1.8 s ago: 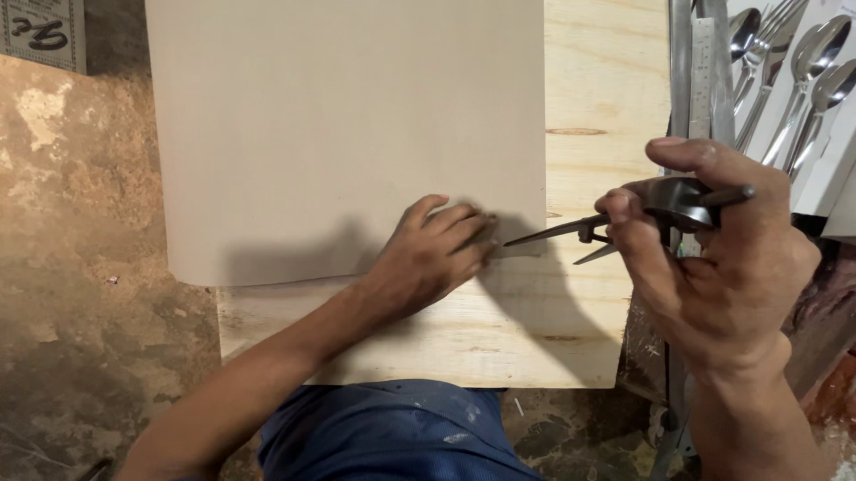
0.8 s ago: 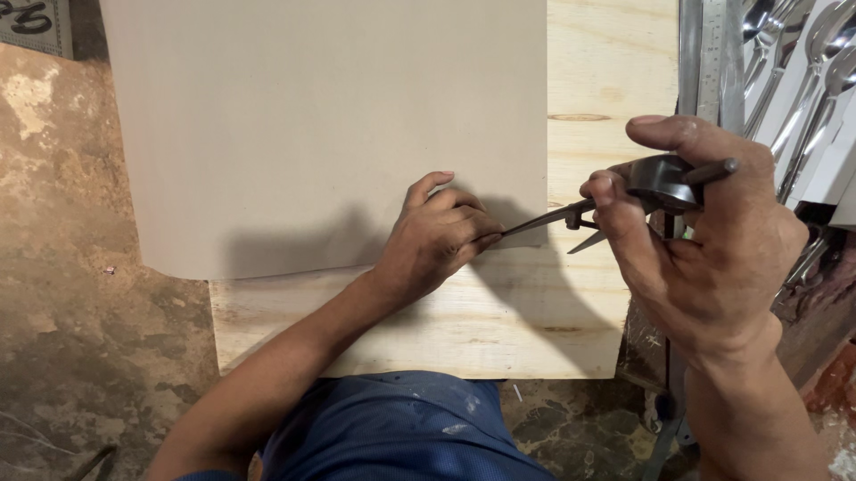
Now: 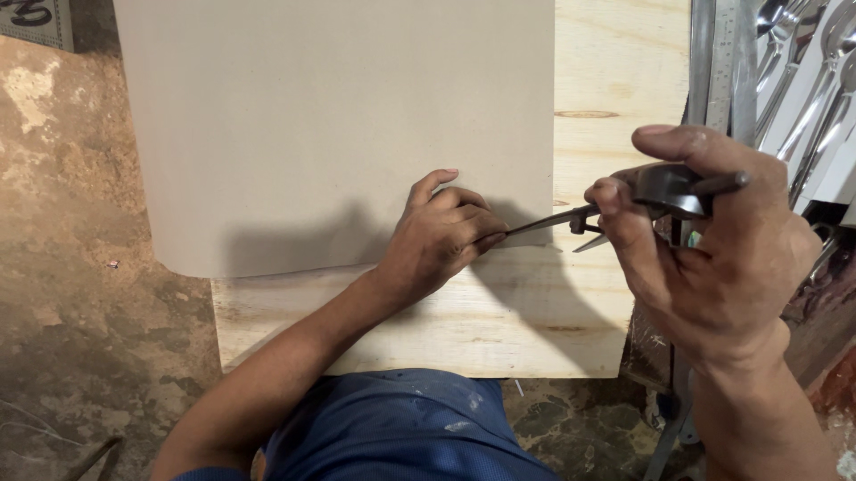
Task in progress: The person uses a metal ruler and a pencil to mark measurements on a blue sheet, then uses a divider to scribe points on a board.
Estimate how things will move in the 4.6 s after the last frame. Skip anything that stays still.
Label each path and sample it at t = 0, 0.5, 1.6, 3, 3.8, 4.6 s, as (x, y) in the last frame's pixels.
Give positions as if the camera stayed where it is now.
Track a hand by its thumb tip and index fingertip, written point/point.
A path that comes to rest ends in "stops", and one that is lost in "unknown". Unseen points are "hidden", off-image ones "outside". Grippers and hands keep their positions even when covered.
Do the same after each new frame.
large grey-beige cardboard sheet: (344, 120) (347, 101) (323, 108) (323, 108) (319, 107) (416, 70)
metal spring divider: (621, 203) (722, 188) (607, 178) (607, 178) (607, 178) (780, 261)
green ballpoint pen: hidden (705, 296) (679, 332) (540, 279) (605, 291) outside
left hand: (499, 245)/(501, 231) (479, 229)/(489, 189) (440, 245)/(474, 226) (455, 259)/(465, 227) (371, 196)/(361, 138) (557, 115)/(565, 88)
right hand: (612, 185)/(668, 145) (692, 117)/(732, 60) (667, 275)/(680, 250) (492, 247)/(502, 240) (552, 233)/(552, 229) (797, 241)/outside

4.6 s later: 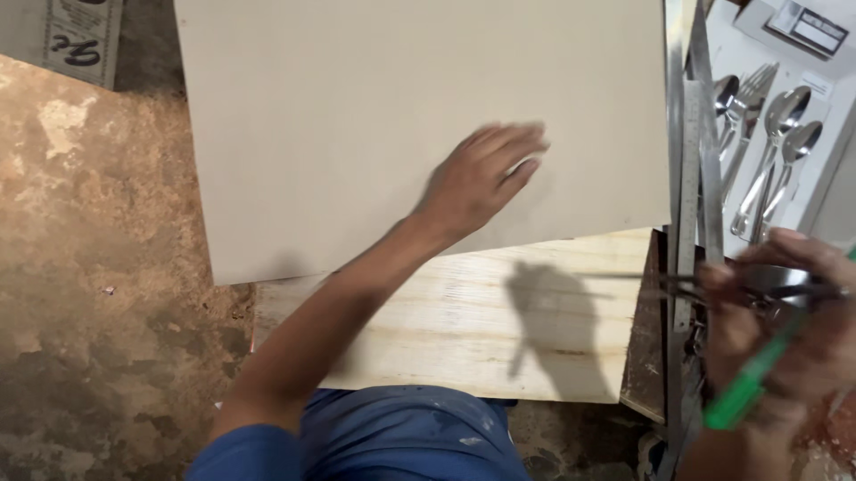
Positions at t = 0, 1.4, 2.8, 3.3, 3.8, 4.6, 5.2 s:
large grey-beige cardboard sheet: (431, 118) (421, 134) stops
metal spring divider: (716, 286) (568, 183) (557, 197) (466, 211) (418, 220) (415, 217) (422, 211)
green ballpoint pen: (769, 354) (635, 199) (621, 216) (707, 297) (554, 290) (546, 291) (604, 282)
left hand: (541, 163)/(548, 143) (476, 240)/(478, 232) (482, 240)/(482, 227) (494, 246)/(513, 252) (436, 235)/(461, 219) (436, 234)/(462, 218) (445, 231)/(470, 213)
right hand: (728, 271)/(775, 237) (556, 160)/(601, 127) (545, 180)/(583, 137) (691, 263)/(675, 176) (501, 265)/(505, 256) (494, 259)/(500, 252) (540, 236)/(539, 229)

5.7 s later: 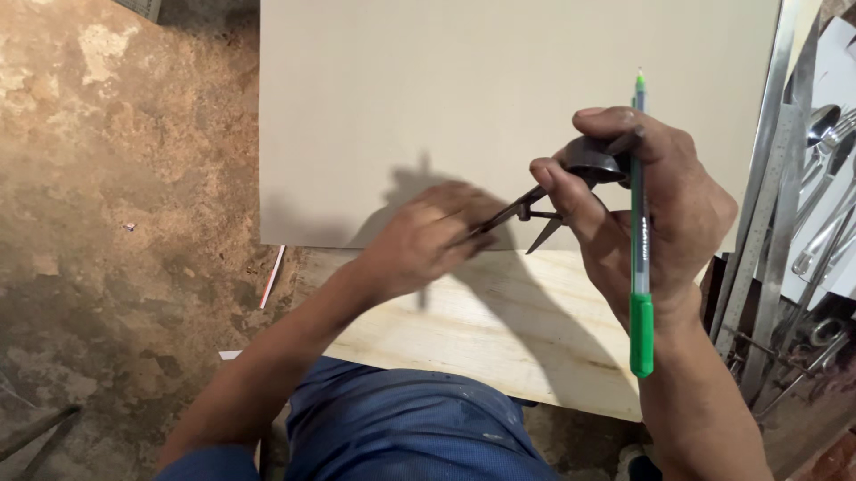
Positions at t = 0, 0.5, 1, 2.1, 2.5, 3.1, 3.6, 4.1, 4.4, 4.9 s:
large grey-beige cardboard sheet: (508, 114) (495, 114) (495, 114) (535, 112) (570, 100) (555, 94) stops
metal spring divider: (555, 187) (557, 188) (556, 188) (598, 221) (561, 217) (479, 200) (476, 200) (474, 229) (580, 187) (563, 258)
green ballpoint pen: (641, 224) (631, 223) (632, 221) (663, 246) (636, 245) (530, 219) (526, 217) (523, 254) (636, 199) (539, 322)
left hand: (495, 247)/(505, 211) (463, 241)/(465, 231) (463, 240)/(468, 230) (467, 209)/(481, 165) (455, 206)/(472, 188) (423, 262)/(426, 248) (424, 262)/(425, 248) (423, 261)/(428, 249) (417, 262)/(422, 238) (402, 283)/(422, 256)
right hand: (529, 153)/(582, 110) (535, 171)/(597, 129) (532, 168)/(582, 129) (580, 191)/(609, 153) (551, 190)/(589, 155) (444, 184)/(474, 146) (441, 184)/(469, 141) (439, 218)/(465, 175) (546, 157)/(571, 107) (508, 288)/(514, 233)

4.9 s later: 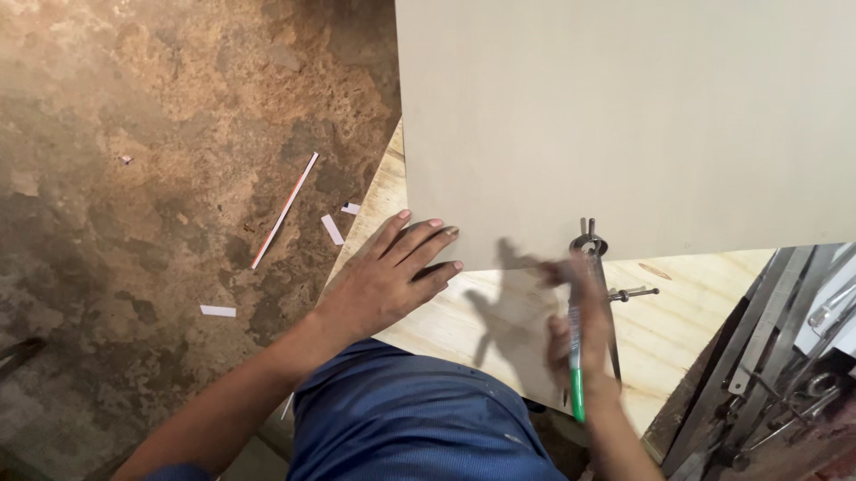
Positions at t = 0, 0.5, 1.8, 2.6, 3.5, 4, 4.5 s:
large grey-beige cardboard sheet: (637, 118) (637, 118) (637, 118) (591, 117) (585, 127) stops
metal spring divider: (598, 287) (675, 310) stops
green ballpoint pen: (575, 350) (524, 320) (520, 316) (639, 324) (632, 325) stops
right hand: (548, 311)/(560, 255) (477, 282)/(487, 276) (473, 283)/(482, 276) (600, 277)/(609, 271) (585, 275)/(593, 274) stops

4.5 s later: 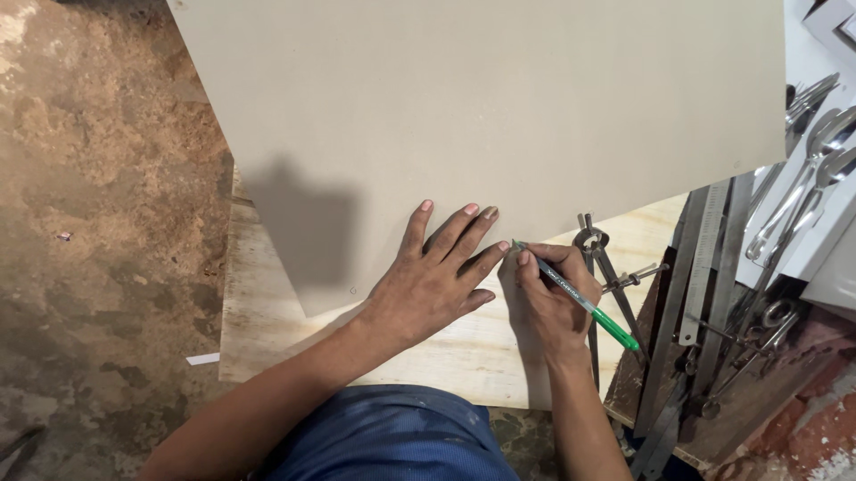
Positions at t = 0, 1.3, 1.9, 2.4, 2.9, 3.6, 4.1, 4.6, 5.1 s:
large grey-beige cardboard sheet: (488, 104) (483, 90) (410, 63) (461, 116) (446, 119) (446, 119) (446, 119) (446, 119) (486, 133)
metal spring divider: (605, 278) (607, 301) (608, 301) (617, 297) (772, 294) (760, 283) (760, 284) (830, 335) (667, 292)
green ballpoint pen: (576, 295) (597, 320) (609, 307) (619, 284) (800, 337) (766, 318) (769, 317) (825, 401) (706, 314)
left hand: (486, 301)/(503, 242) outside (377, 276)/(377, 285) (471, 301)/(492, 246) (492, 284)/(520, 257) (527, 269)/(531, 259) (524, 267)/(531, 259) (431, 173)/(444, 104) (528, 197)/(537, 161)
right hand: (524, 253)/(534, 249) (586, 291)/(617, 264) (576, 275)/(601, 233) (577, 261)/(599, 223) (743, 266)/(795, 256) (687, 249)/(756, 242) (685, 245)/(754, 241) (732, 300)/(794, 280) (612, 245)/(677, 222)

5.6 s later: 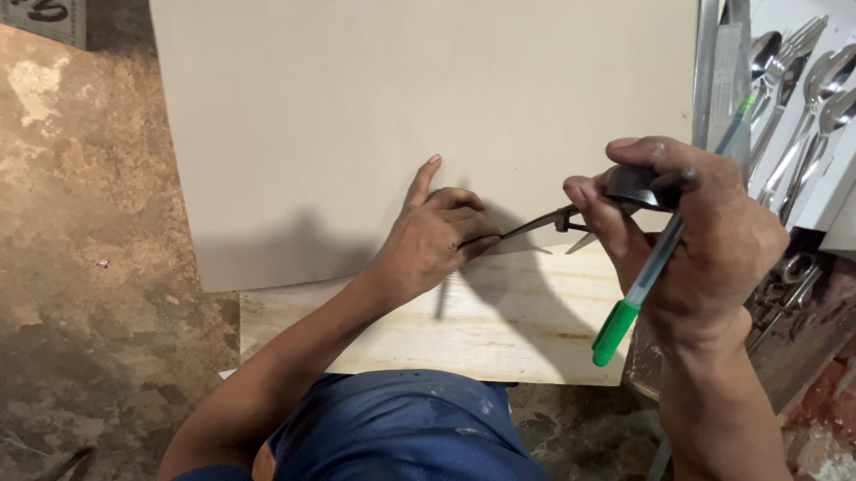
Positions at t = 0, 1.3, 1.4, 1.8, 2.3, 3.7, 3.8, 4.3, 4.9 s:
large grey-beige cardboard sheet: (435, 123) (435, 123) (435, 123) (435, 123) (435, 123) (428, 111) (396, 119) (407, 89) (374, 105)
metal spring divider: (595, 203) (640, 236) (571, 227) (476, 202) (473, 200) (539, 234) (513, 243) (393, 261) (377, 244)
green ballpoint pen: (670, 234) (726, 302) (651, 267) (547, 218) (543, 216) (635, 267) (599, 277) (460, 279) (437, 254)
left hand: (492, 248)/(494, 237) (415, 220)/(417, 209) (409, 234)/(413, 221) (426, 246)/(426, 237) (426, 247)/(426, 238) (215, 160)/(221, 146) (204, 179)/(214, 168) (344, 226)/(322, 195) (391, 271)/(386, 260)
right hand: (579, 183)/(634, 150) (645, 212)/(704, 167) (570, 200)/(624, 163) (450, 179)/(490, 138) (453, 183)/(492, 138) (573, 230)/(597, 193) (524, 244)/(550, 197) (377, 250)/(396, 208) (362, 230)/(370, 190)

